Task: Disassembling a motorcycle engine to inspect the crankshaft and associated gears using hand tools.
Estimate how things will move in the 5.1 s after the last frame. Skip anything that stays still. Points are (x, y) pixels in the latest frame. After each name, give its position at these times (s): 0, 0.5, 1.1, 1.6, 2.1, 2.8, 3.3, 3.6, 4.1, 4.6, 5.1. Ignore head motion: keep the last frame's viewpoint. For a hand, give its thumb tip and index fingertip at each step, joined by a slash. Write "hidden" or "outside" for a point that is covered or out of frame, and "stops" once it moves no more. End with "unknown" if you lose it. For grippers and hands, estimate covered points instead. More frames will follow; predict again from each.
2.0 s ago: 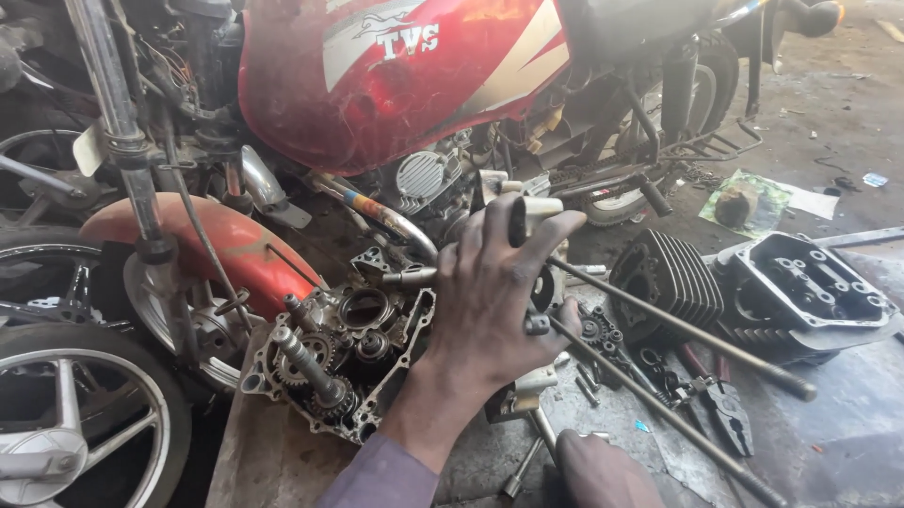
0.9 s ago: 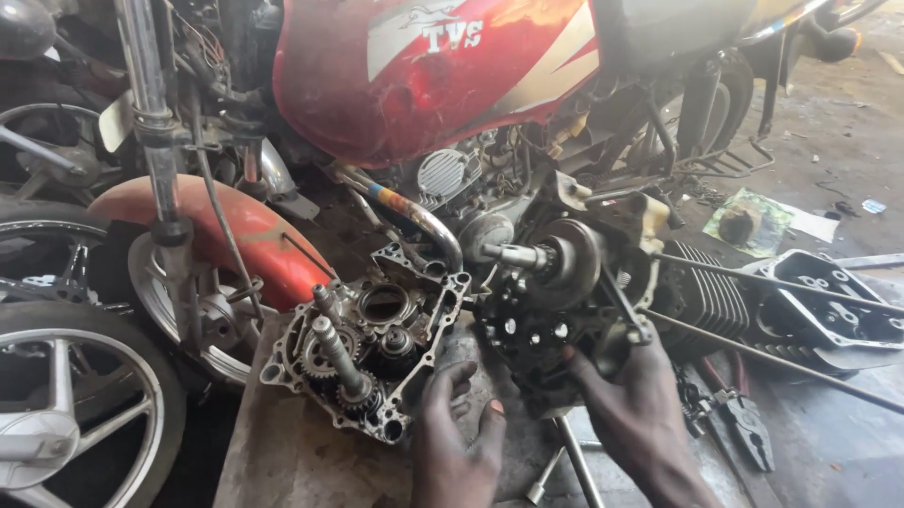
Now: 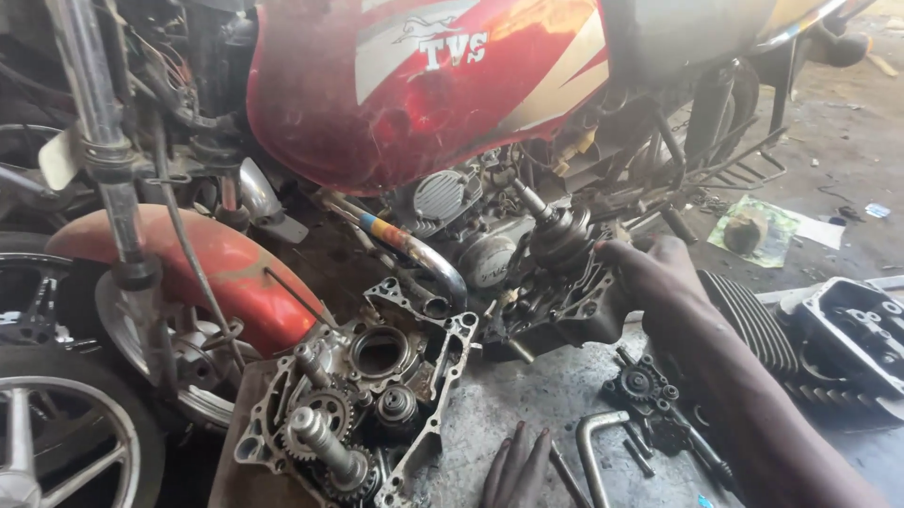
crankcase half with crankshaft and long studs: (558, 282) (555, 295) (545, 303) (548, 304) (541, 292) (550, 284) (551, 297) stops
crankcase half with transmission gears: (360, 395) (360, 395) (360, 395) (360, 395) (360, 395) (360, 395) (360, 395) (384, 399) (385, 416) (389, 412) (419, 465)
splined kickstart shaft with gear and spring: (333, 454) (333, 454) (333, 454) (333, 454) (333, 454) (333, 454) (333, 454) (333, 454) (410, 476) (397, 480) outside
right hand: (597, 249)/(604, 267) (592, 264)/(595, 291) (574, 260)/(580, 284) (583, 295)/(597, 288) (573, 268)/(576, 226) (550, 317)/(559, 261) (453, 475)/(478, 371) (419, 492)/(427, 395) (426, 487)/(441, 415) (420, 479)/(437, 436) outside

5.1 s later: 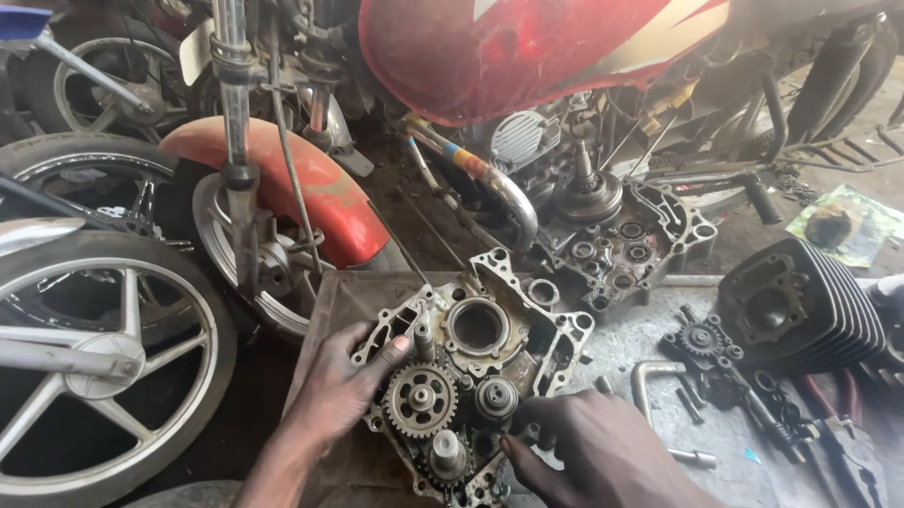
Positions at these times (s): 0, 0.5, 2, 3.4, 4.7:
crankcase half with transmission gears: (468, 375) (470, 384) (469, 399) stops
splined kickstart shaft with gear and spring: (446, 454) (450, 460) (457, 478) stops
left hand: (406, 337)/(363, 321) (404, 337)/(374, 322) (441, 368)/(454, 353) (435, 401)/(447, 337) (436, 406)/(452, 342)
right hand: (505, 432)/(515, 444) (502, 415)/(514, 397) (470, 403)/(480, 414) (478, 409)/(478, 397) (584, 324)/(581, 326)

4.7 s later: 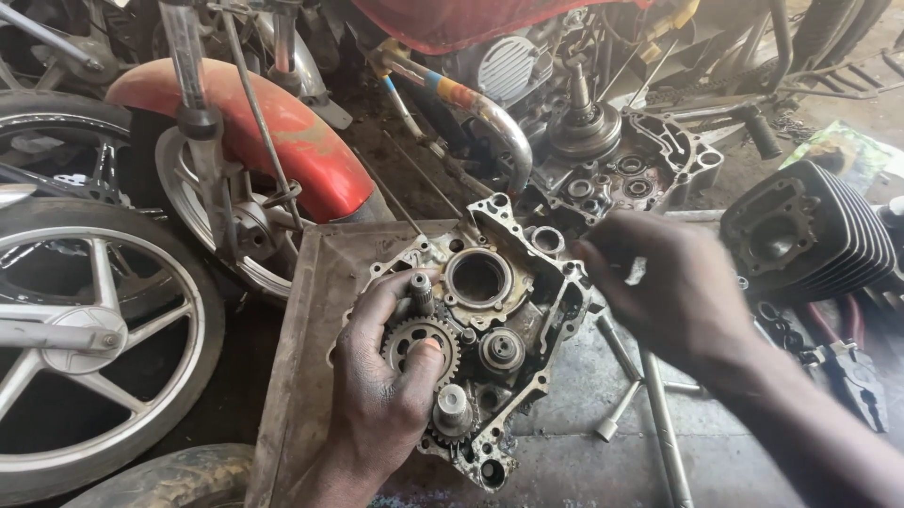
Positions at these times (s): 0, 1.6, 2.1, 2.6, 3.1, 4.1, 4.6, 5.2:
red-handled pliers: (846, 360) hidden (868, 352) outside (812, 241) (560, 340) stops
left hand: (422, 346)/(437, 279) (421, 347)/(437, 286) (424, 351)/(437, 287) (425, 343)/(441, 279) (426, 335)/(443, 276) (432, 334)/(448, 277) (467, 311)/(470, 302) (467, 316)/(471, 301)

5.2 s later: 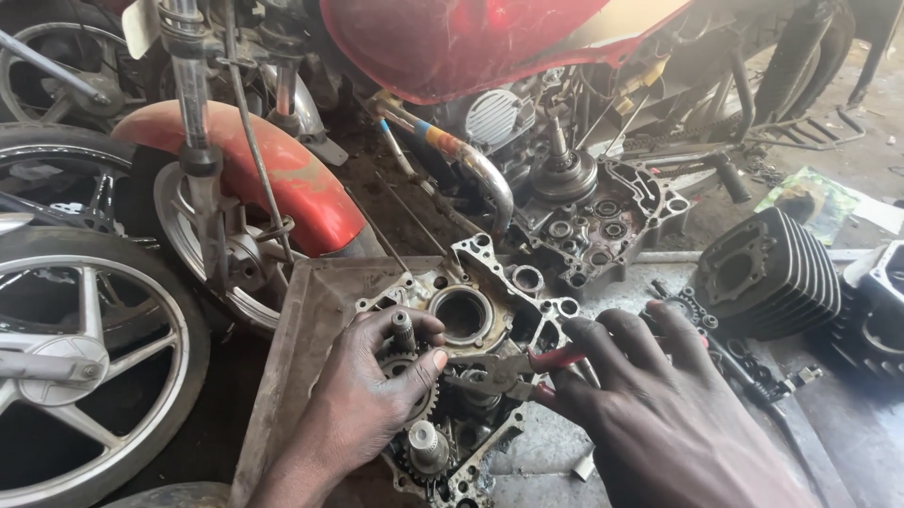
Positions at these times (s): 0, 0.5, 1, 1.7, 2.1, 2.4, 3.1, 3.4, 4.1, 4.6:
left hand: (440, 350)/(445, 335) (439, 343)/(447, 332) (432, 330)/(438, 347) (432, 333)/(440, 342) (424, 331)/(424, 357) (422, 330)/(438, 342) (425, 331)/(443, 343) (434, 343)/(439, 349) stops
right hand: (597, 429)/(518, 383) (543, 420)/(520, 378) (557, 431)/(520, 396) (522, 410)/(557, 379) (532, 423)/(532, 366) (535, 422)/(525, 354) (529, 409)/(577, 405) (519, 406)/(548, 362) (519, 407)/(527, 367) (524, 406)/(525, 369)

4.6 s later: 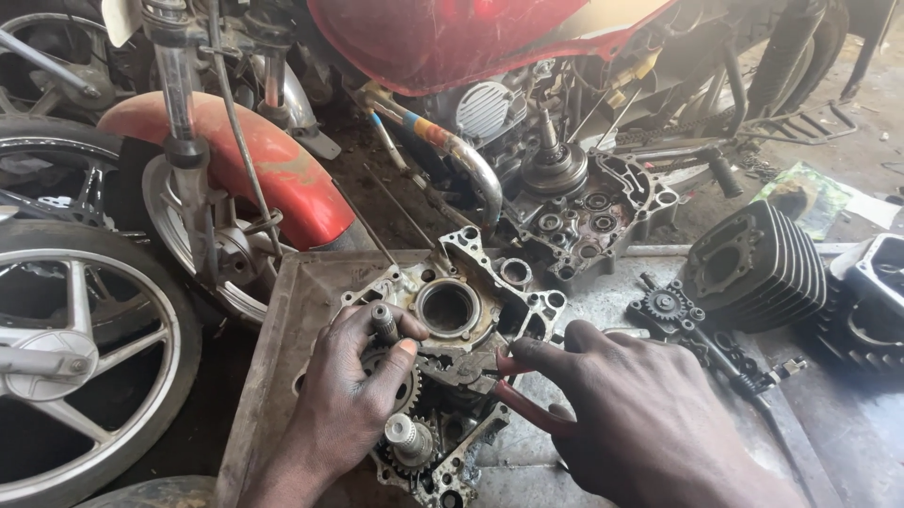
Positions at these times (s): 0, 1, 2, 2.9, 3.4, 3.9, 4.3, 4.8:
red-handled pliers: (490, 375) (484, 375) (492, 388) (503, 350) (513, 322) (493, 333) stops
splined kickstart shaft with gear and spring: (408, 440) (408, 440) (408, 440) (408, 440) (412, 447) (380, 423) (347, 379) (359, 378)
left hand: (408, 344)/(421, 342) (393, 343)/(419, 340) (394, 343)/(422, 339) (394, 339)/(414, 312) (414, 467)/(429, 444) (397, 442)/(417, 443) (265, 322)/(347, 366) (267, 309)/(354, 360)
right hand: (501, 403)/(504, 365) (532, 431)/(493, 391) (565, 452)/(497, 361) (516, 397)/(515, 371) (533, 376)/(537, 363) (515, 373)/(524, 371) (512, 376)/(505, 343) (506, 382)/(509, 349)

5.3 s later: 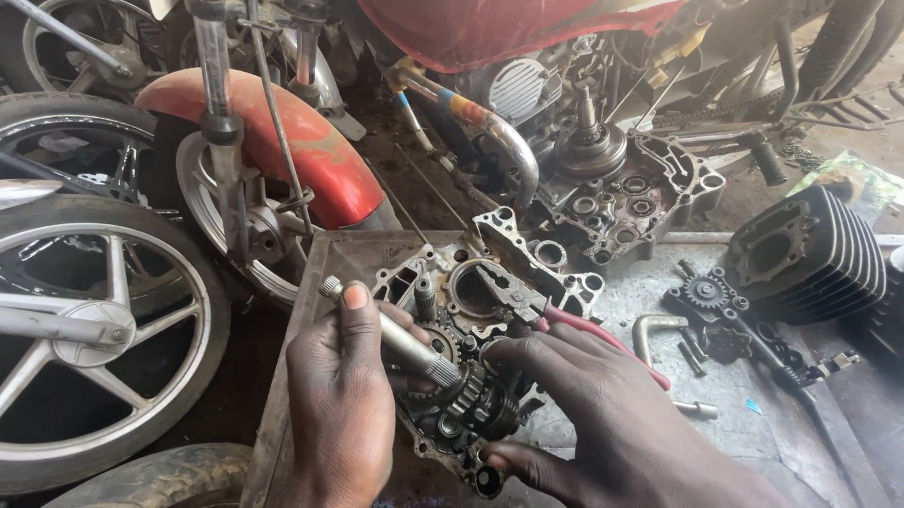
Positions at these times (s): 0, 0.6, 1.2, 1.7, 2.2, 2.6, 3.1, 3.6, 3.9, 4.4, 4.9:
splined kickstart shaft with gear and spring: (427, 361) (456, 318) (535, 276) (530, 271) (514, 287) (512, 285) (510, 294) (521, 333) (522, 341) (515, 325) (510, 317)
left hand: (353, 286)/(421, 338) (345, 273)/(421, 290) (593, 281)/(591, 253) (571, 264)/(579, 259) (542, 280)/(551, 279) (540, 278)/(553, 282) (557, 297)/(555, 270) (614, 326)/(608, 302) (618, 341)/(614, 317) (612, 336)/(593, 305) (588, 327)/(573, 297)
right hand: (483, 455)/(486, 371) (528, 390)/(533, 334) (624, 339)/(631, 260) (623, 333)/(614, 273) (595, 347)/(619, 283) (595, 346)/(616, 288) (605, 350)/(619, 276) (616, 346)/(610, 284) (630, 348)/(617, 286) (620, 361)/(622, 289) (619, 357)/(606, 287)

